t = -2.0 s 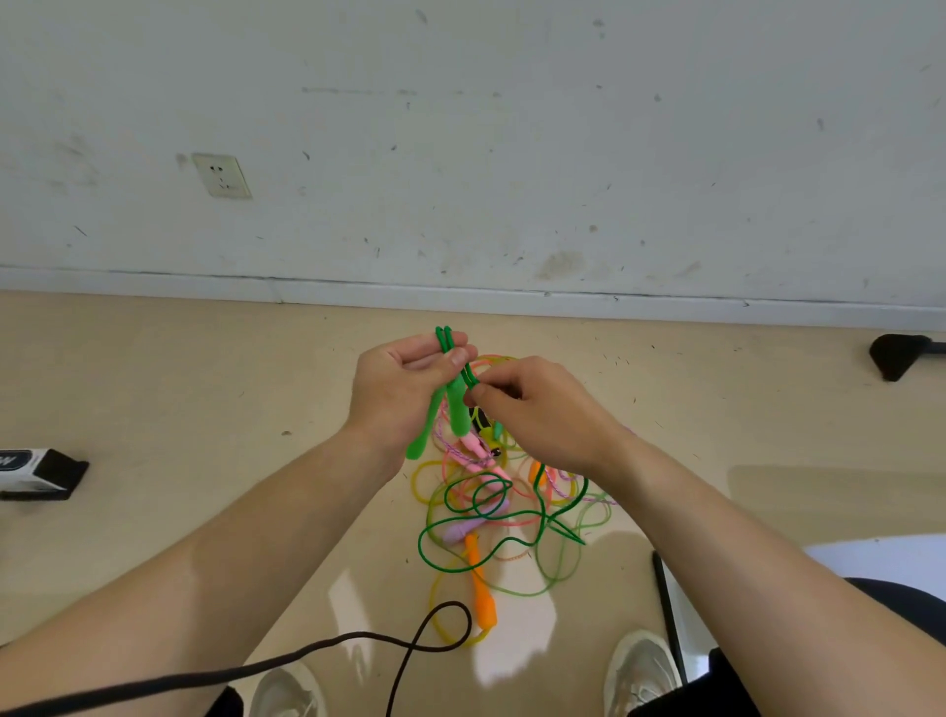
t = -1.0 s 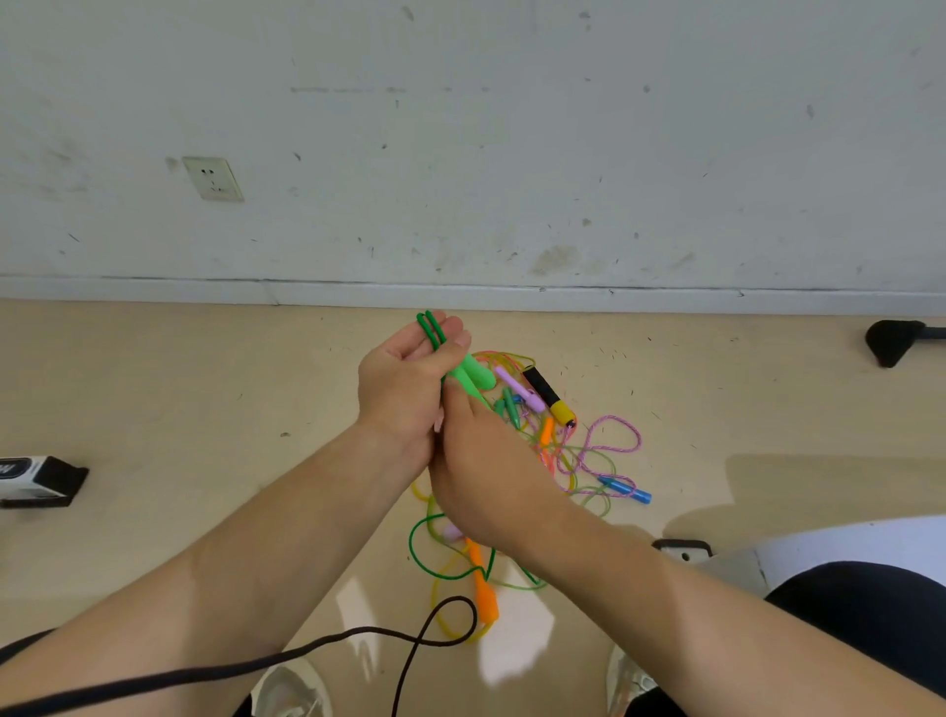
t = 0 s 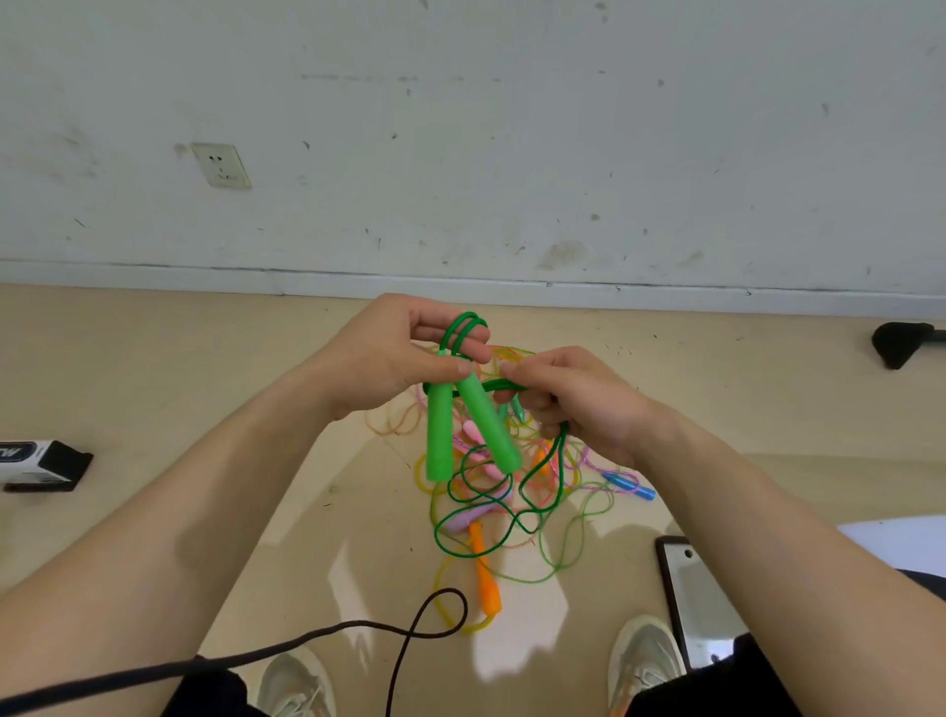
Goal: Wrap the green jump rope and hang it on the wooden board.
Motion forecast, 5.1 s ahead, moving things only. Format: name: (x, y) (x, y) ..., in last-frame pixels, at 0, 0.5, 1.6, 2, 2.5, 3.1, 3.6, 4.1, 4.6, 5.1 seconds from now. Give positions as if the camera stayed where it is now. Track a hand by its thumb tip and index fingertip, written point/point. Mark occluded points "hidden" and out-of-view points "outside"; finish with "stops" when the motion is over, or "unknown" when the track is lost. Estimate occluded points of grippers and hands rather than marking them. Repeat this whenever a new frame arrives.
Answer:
green jump rope with bright green handles: (460, 399) (467, 399) (455, 329) (478, 372) (479, 434) (472, 374) (476, 358) (466, 338) (487, 386) (486, 399)
left hand: (466, 370)/(485, 338) (470, 367)/(491, 344) (442, 309)/(419, 295) (465, 344)/(472, 320) (484, 415)/(506, 388) (471, 352)/(475, 315) (466, 323)/(451, 312) (464, 320)/(435, 303) (486, 367)/(483, 325) (490, 386)/(498, 338)
right hand: (498, 369)/(502, 402) (514, 377)/(499, 398) (461, 402)/(446, 418) (493, 409)/(485, 400) (514, 417)/(536, 440) (506, 386)/(478, 390) (490, 416)/(482, 373) (475, 405)/(453, 444) (505, 413)/(493, 412) (527, 411)/(540, 439)

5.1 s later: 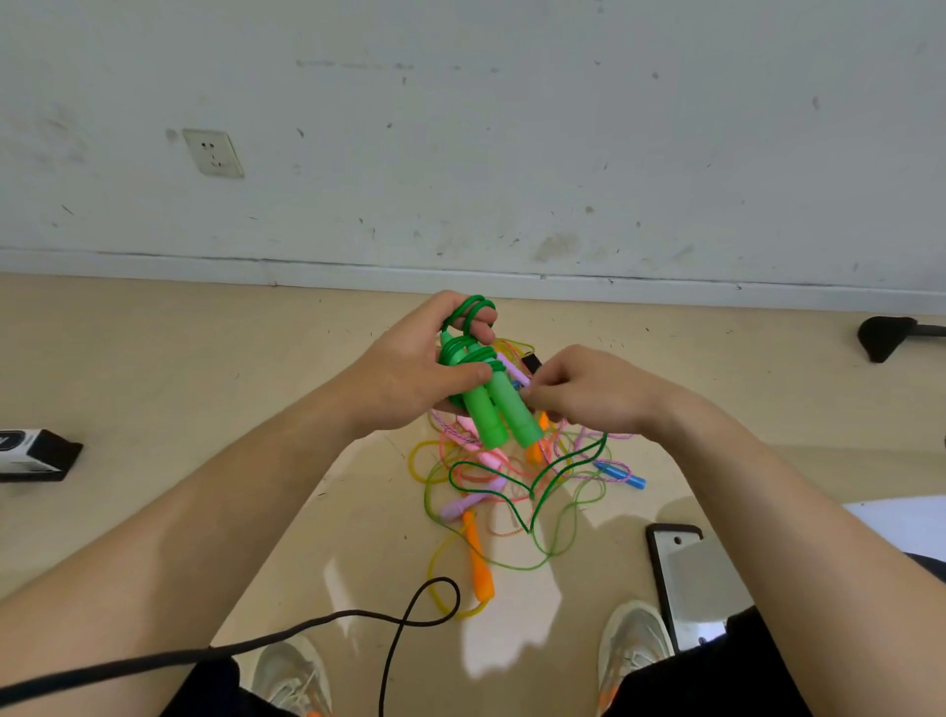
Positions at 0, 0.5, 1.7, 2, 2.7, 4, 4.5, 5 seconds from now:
green jump rope with bright green handles: (482, 381) (482, 396) (452, 323) (471, 358) (474, 379) (462, 346) (465, 355) (461, 371)
left hand: (486, 369)/(495, 321) (486, 389)/(503, 344) (453, 309)/(417, 293) (473, 337)/(455, 317) (481, 371)/(470, 319) (485, 331)/(422, 310) (485, 347)/(450, 307) (480, 384)/(462, 310)
right hand: (522, 394)/(534, 422) (514, 380)/(581, 393) (466, 393)/(451, 421) (488, 392)/(514, 415) (515, 354)/(538, 371) (468, 394)/(462, 392) (495, 390)/(531, 414) (523, 359)/(506, 371)

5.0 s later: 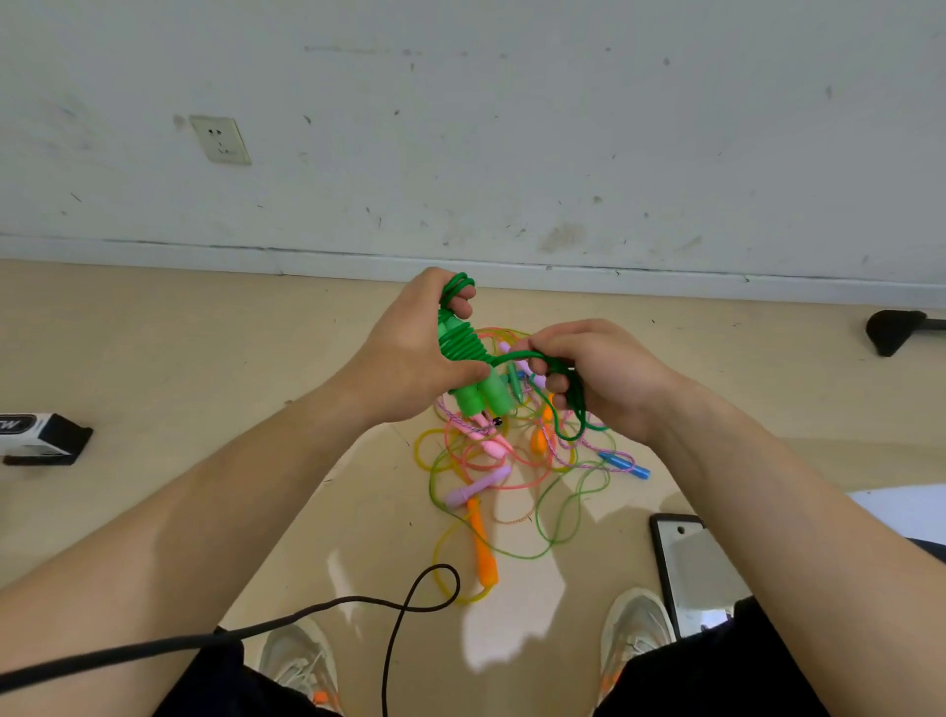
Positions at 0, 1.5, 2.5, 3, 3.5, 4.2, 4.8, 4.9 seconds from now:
green jump rope with bright green handles: (470, 355) (468, 336) (476, 377) (454, 343) (463, 344) (473, 370) (469, 344) (470, 341)
left hand: (489, 367)/(471, 293) (485, 308)/(421, 310) (496, 396)/(487, 313) (469, 332)/(419, 293) (449, 337)/(425, 307) (486, 342)/(448, 326) (493, 324)/(438, 310) (491, 332)/(439, 308)
right hand: (531, 343)/(515, 355) (479, 366)/(476, 412) (515, 362)/(508, 381) (480, 385)/(455, 409) (474, 393)/(448, 413) (498, 391)/(529, 415) (524, 361)/(512, 367) (527, 358)/(517, 360)

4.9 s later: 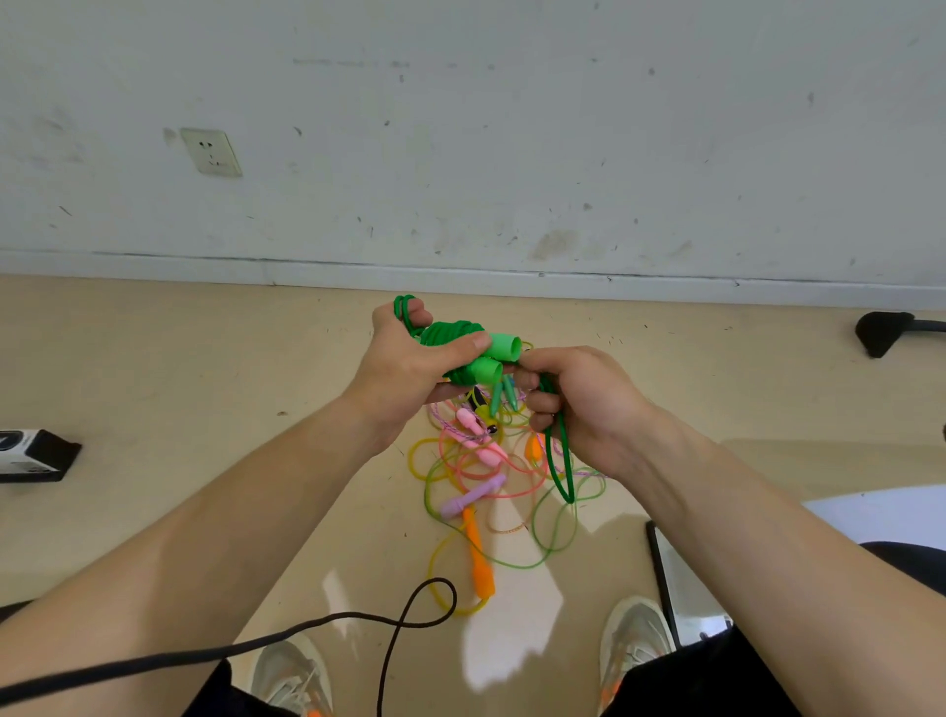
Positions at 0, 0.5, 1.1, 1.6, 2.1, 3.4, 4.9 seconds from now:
green jump rope with bright green handles: (460, 349) (455, 343) (468, 353) (470, 353) (479, 362) (474, 375) (487, 381)
left hand: (481, 340)/(428, 316) (497, 358)/(421, 308) (492, 372)/(431, 308) (488, 367)/(431, 298) (481, 406)/(445, 316) (496, 413)/(471, 329) (447, 319)/(472, 319)
right hand: (518, 365)/(507, 368) (507, 385)/(494, 374) (513, 392)/(522, 373) (505, 384)/(502, 390) (527, 365)/(535, 382) (524, 360)/(488, 378) (527, 339)/(520, 374)

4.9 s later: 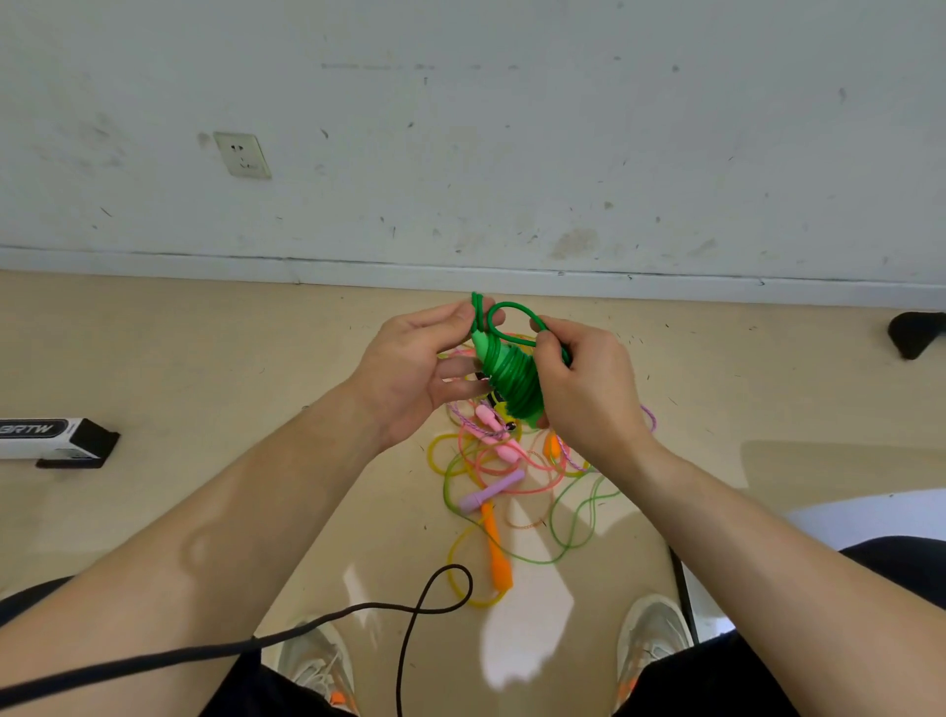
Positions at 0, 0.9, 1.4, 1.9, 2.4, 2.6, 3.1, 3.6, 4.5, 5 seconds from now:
green jump rope with bright green handles: (510, 374) (498, 398) (506, 427) (497, 411) (503, 432) (515, 439) (514, 436) (510, 386) (473, 115) outside
left hand: (472, 314)/(496, 314) (474, 330)/(493, 335) (493, 367)/(509, 358) (469, 340)/(474, 313) (482, 353)/(502, 339) (495, 366)/(512, 353) (491, 350)/(509, 328) (494, 321)/(500, 334) (458, 51)/(460, 68) outside
right hand: (550, 334)/(543, 368) (529, 347)/(505, 359) (517, 353)/(523, 347) (508, 354)/(505, 348) (495, 365)/(495, 394) (492, 395)/(518, 416) (498, 397)/(536, 415) (500, 333)/(507, 345) (480, 55)/(479, 57) outside

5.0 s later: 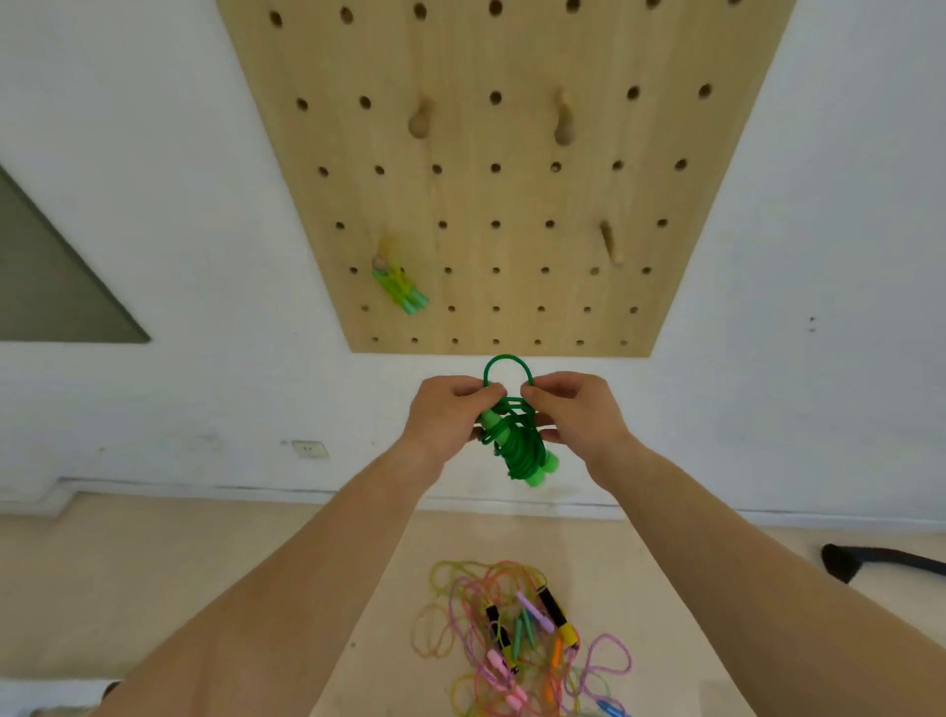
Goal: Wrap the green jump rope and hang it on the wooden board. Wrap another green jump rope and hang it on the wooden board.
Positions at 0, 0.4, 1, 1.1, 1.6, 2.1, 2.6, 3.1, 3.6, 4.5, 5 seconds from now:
green jump rope with bright green handles: (517, 441) (594, 339) (624, 315) (623, 314) (606, 289) (607, 287) (607, 287) hidden hidden hidden hidden
left hand: (501, 390)/(501, 404) (579, 263)/(574, 272) (606, 256)/(607, 257) (601, 255)/(602, 259) (595, 248)/(596, 252) (554, 304)/(537, 302) (536, 402)/(527, 389) (499, 524)/(493, 511) (511, 615)/(502, 599) (512, 669)/(512, 659) (520, 646)/(516, 639)
right hand: (523, 391)/(524, 393) (614, 274)/(613, 277) (640, 270)/(643, 269) (637, 269)/(640, 267) (619, 258)/(611, 259) (669, 290)/(664, 300) (598, 386)/(599, 378) (535, 519)/(539, 508) (533, 622)/(540, 600) (550, 690)/(549, 684) (550, 670)/(544, 661)

